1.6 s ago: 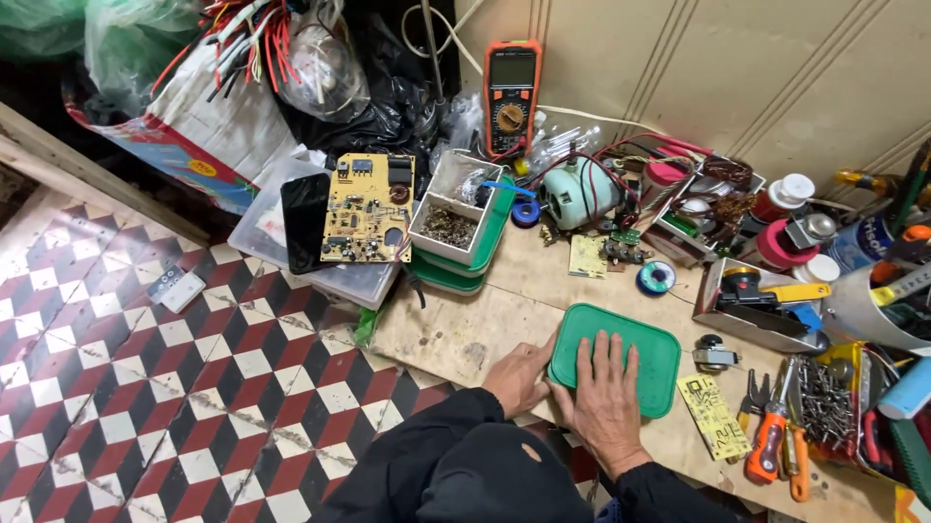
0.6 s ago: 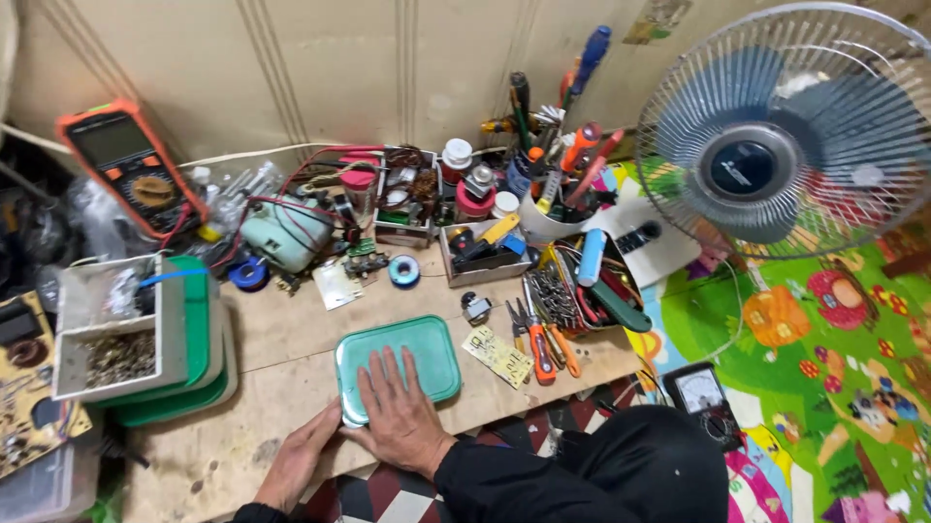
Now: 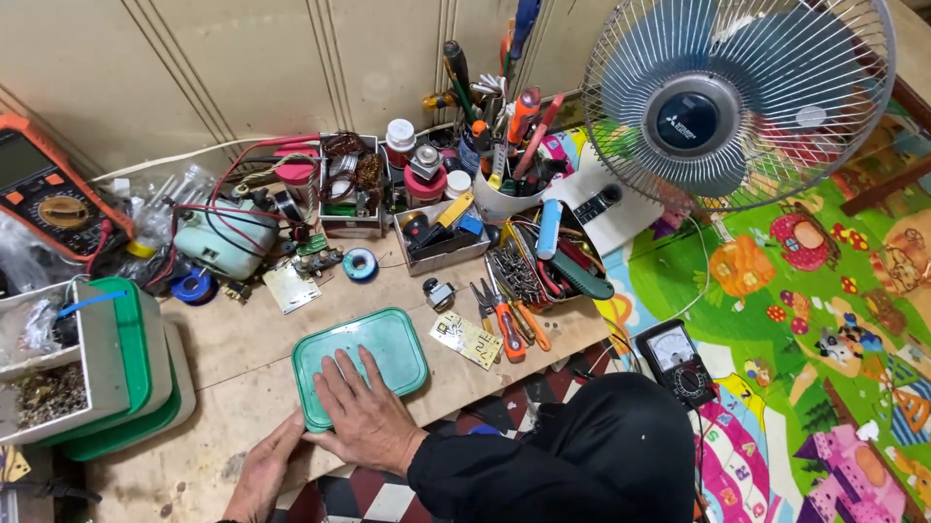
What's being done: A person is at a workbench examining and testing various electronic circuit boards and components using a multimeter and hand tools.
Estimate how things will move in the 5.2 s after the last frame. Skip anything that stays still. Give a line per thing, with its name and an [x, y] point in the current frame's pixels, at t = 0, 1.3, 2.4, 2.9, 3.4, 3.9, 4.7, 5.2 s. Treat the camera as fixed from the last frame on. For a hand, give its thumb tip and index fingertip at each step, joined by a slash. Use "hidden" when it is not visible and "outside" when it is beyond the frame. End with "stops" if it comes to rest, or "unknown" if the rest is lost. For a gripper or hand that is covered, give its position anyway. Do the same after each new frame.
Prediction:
small yellow and green circuit board with wires: hidden hidden [430, 295] [163, 369] [89, 306] [139, 281] [127, 304] [119, 311]
left hand: [299, 416]/[308, 409] [388, 386]/[427, 348] [395, 348]/[388, 318] [155, 356]/[201, 347] [16, 366]/[82, 316] [136, 315]/[172, 304] [146, 325]/[166, 343] [124, 330]/[156, 349]
right hand: [303, 443]/[315, 377] [560, 207]/[561, 213] [469, 255]/[460, 269] [170, 418]/[123, 365] [136, 301]/[124, 290] [189, 286]/[179, 286] [180, 345]/[184, 384] [187, 351]/[184, 385]

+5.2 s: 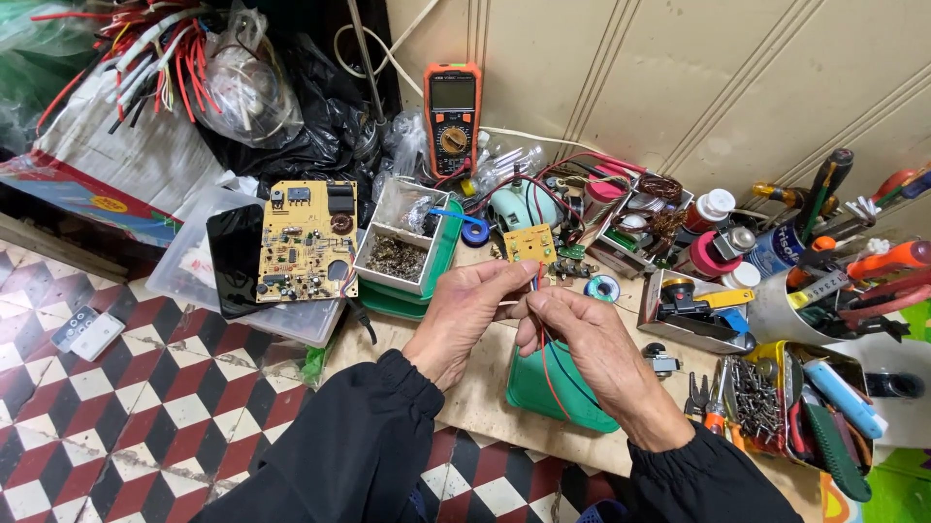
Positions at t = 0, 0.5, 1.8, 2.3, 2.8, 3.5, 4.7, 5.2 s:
small yellow and green circuit board with wires: [529, 245] [531, 249] [547, 270] [546, 272] [547, 271] [547, 271] [541, 271] [534, 267]
left hand: [542, 265]/[546, 289] [539, 265]/[537, 284] [551, 286]/[544, 301] [551, 287]/[544, 304] [550, 288]/[545, 305] [549, 288]/[543, 306] [526, 269]/[528, 267] [520, 267]/[519, 262]
right hand: [536, 296]/[519, 317] [534, 296]/[518, 320] [573, 272]/[576, 256] [573, 274]/[567, 261] [573, 274]/[566, 266] [572, 274]/[567, 268] [572, 268]/[557, 258] [550, 292]/[543, 283]

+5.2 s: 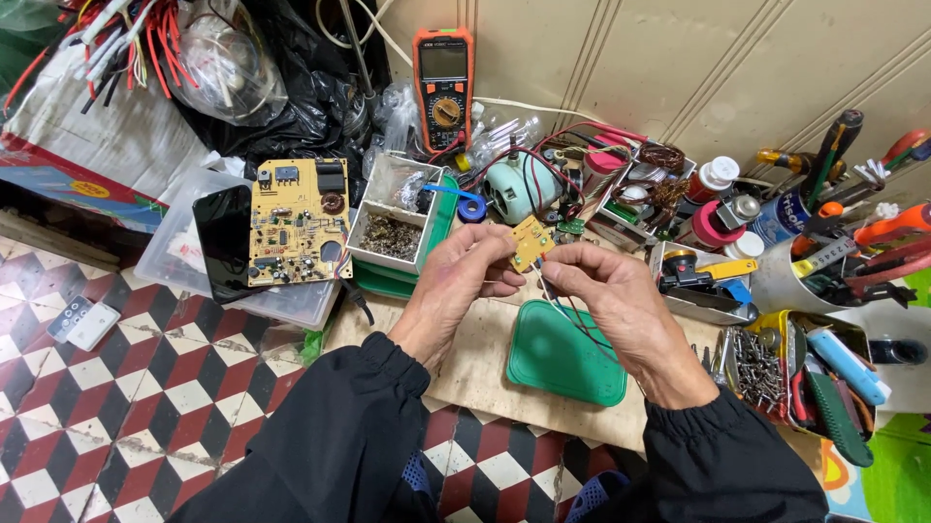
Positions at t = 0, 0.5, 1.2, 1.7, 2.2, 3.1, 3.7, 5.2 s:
small yellow and green circuit board with wires: [529, 243] [501, 246] [533, 266] [534, 264] [552, 267] [529, 261] stops
left hand: [515, 242]/[514, 237] [511, 251]/[511, 245] [531, 237]/[546, 249] [516, 237]/[555, 260] [546, 265]/[540, 242] [530, 263]/[523, 243] stops
right hand: [546, 268]/[539, 258] [592, 233]/[574, 270] [560, 241]/[549, 238] [563, 242]/[550, 240] [561, 241]/[552, 233] [561, 249]/[553, 246] [553, 255]/[552, 249] [546, 260]/[546, 249]

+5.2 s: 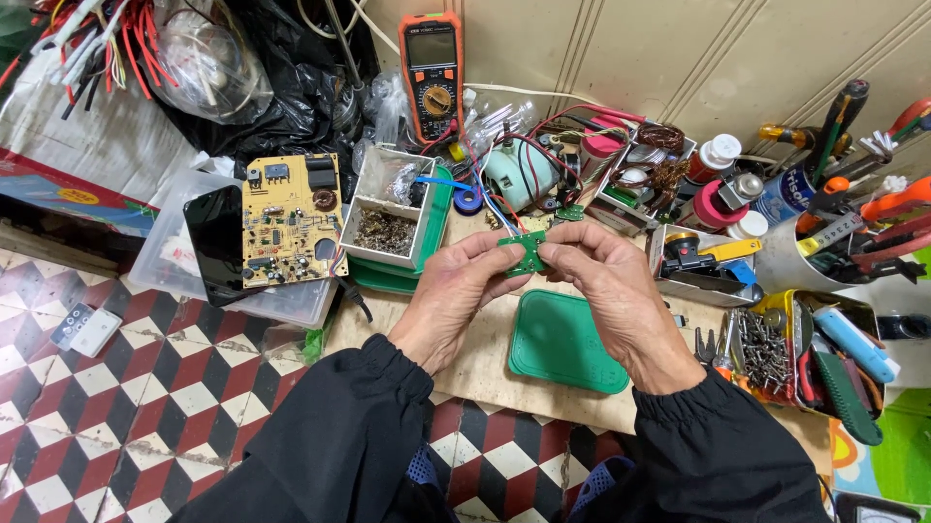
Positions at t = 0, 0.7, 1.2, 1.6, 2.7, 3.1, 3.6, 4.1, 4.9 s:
small yellow and green circuit board with wires: [524, 253] [526, 251] [527, 251] [527, 250] [528, 248] [529, 247] [542, 260] [555, 269] [553, 268]
left hand: [519, 250]/[521, 238] [499, 232]/[524, 229] [503, 237]/[524, 224] [503, 234]/[523, 223] [501, 235]/[519, 227] [505, 236]/[521, 226] [525, 254]/[534, 235] [539, 262]/[549, 245] [531, 259]/[545, 247]
right hand: [541, 249]/[542, 237] [544, 247]/[544, 238] [544, 247]/[544, 239] [546, 247]/[547, 239] [547, 249]/[549, 238] [548, 249]/[550, 238] [561, 225]/[550, 220] [556, 237]/[553, 224] [559, 235]/[555, 222]

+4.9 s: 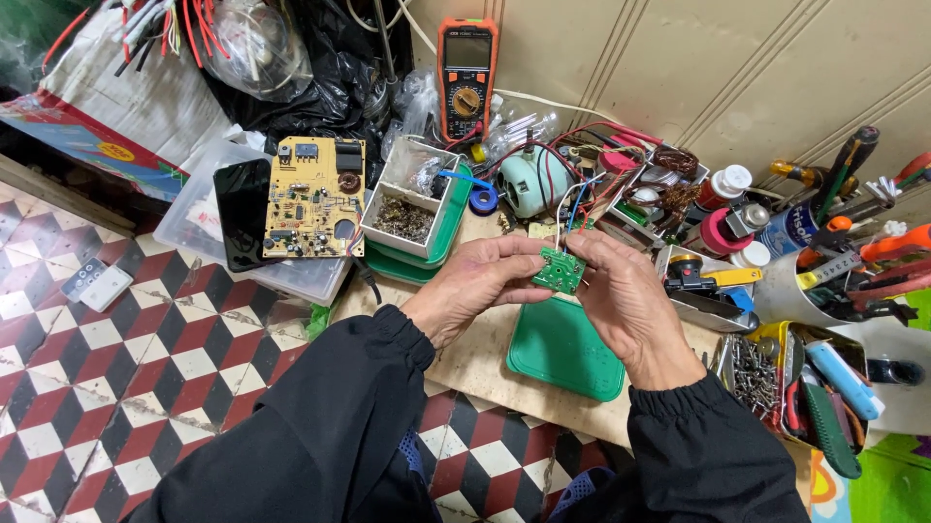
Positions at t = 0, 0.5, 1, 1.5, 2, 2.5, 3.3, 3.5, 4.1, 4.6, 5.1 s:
small yellow and green circuit board with wires: [560, 270] [561, 270] [560, 270] [561, 269] [562, 267] [563, 267] [562, 267] [560, 268] [560, 268] [547, 256] [549, 251]
left hand: [541, 259]/[555, 249] [538, 263]/[556, 250] [539, 266]/[560, 248] [528, 271]/[558, 247] [534, 275]/[559, 246] [541, 275]/[559, 246] [541, 268]/[558, 247] [540, 266]/[555, 246] [539, 264]/[552, 249] [526, 255]/[535, 239] [527, 250]/[536, 230]

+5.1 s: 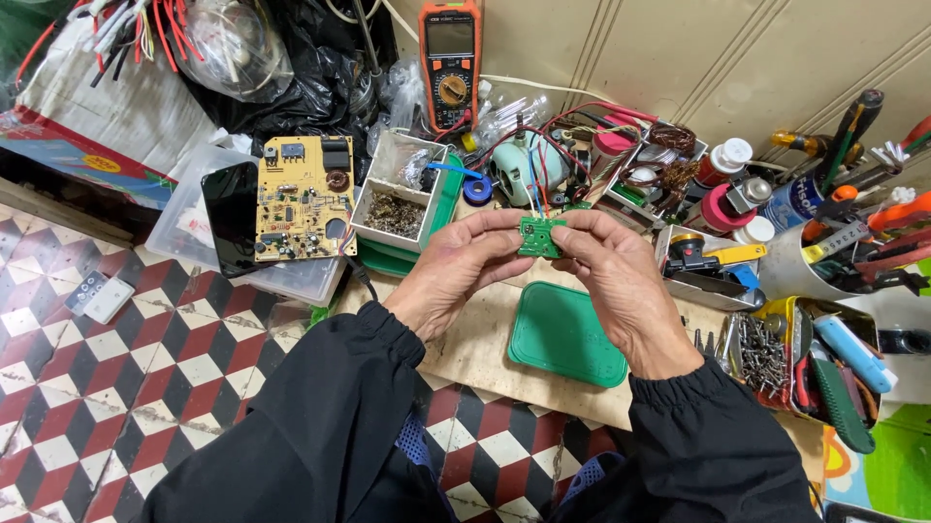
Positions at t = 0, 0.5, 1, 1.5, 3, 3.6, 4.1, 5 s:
small yellow and green circuit board with wires: [543, 238] [543, 237] [541, 236] [541, 237] [546, 230] [550, 227] [550, 224] [532, 218]
left hand: [520, 239]/[528, 218] [519, 240]/[529, 217] [518, 238]/[527, 217] [516, 238]/[522, 220] [518, 236]/[528, 205] [525, 236]/[531, 218] [528, 236]/[531, 227] [549, 244]/[528, 223]
right hand: [553, 232]/[556, 222] [555, 231]/[559, 221] [555, 230]/[559, 221] [555, 231]/[558, 223] [571, 218]/[567, 212] [574, 216]/[571, 210] [571, 219]/[580, 201] [556, 235]/[562, 219]

